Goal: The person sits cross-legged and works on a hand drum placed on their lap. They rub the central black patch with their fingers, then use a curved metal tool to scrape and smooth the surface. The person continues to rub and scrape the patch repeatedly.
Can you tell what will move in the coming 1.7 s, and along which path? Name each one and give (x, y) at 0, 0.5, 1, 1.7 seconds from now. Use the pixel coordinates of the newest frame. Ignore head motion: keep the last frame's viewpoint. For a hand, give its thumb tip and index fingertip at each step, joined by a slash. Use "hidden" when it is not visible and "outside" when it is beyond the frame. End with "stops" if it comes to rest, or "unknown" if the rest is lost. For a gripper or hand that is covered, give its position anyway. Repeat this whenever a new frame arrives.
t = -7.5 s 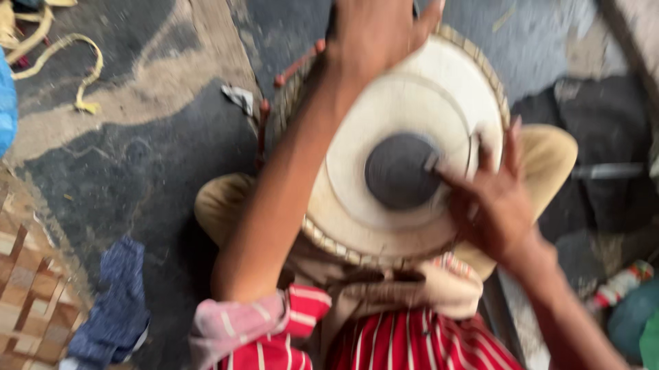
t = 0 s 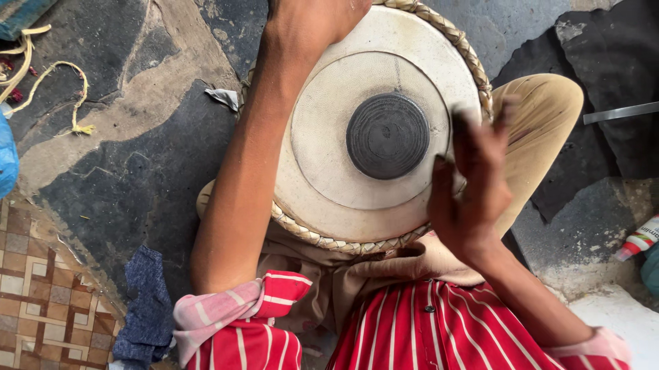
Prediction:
hand drum with black center patch: (386, 134) (379, 114) (388, 118) (389, 117)
right hand: (431, 149)/(440, 119) (472, 55)/(474, 5) (422, 147)/(393, 121) (415, 143)/(391, 122)

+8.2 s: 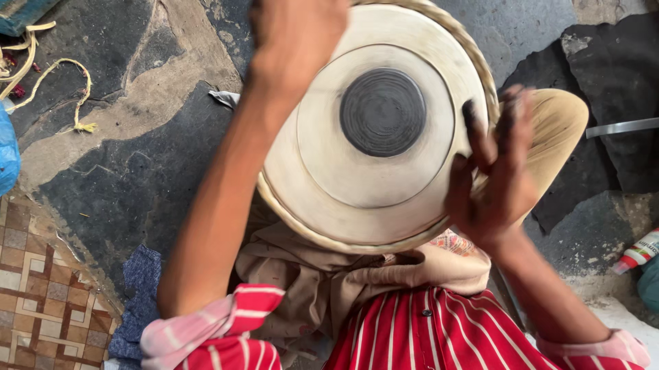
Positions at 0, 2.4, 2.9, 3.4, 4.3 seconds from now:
right hand: (472, 141)/(514, 94) (396, 152)/(367, 130) (405, 154)/(378, 132) (398, 144)/(378, 119) (400, 156)/(373, 135)

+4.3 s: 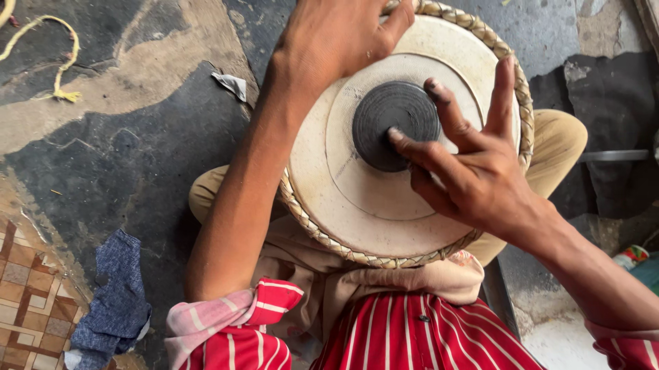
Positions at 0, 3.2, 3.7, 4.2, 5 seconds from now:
hand drum with black center patch: (398, 128) hidden (389, 138) stops
right hand: (418, 161)/(396, 136) (416, 160)/(389, 133) (401, 157)/(371, 128) (404, 162)/(373, 137) (406, 160)/(381, 131)

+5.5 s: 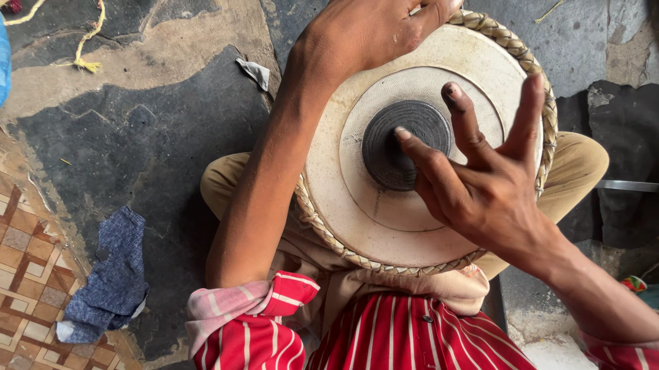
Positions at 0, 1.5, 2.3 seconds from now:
right hand: (426, 168)/(402, 133) (435, 178)/(416, 151) (434, 185)/(413, 157)

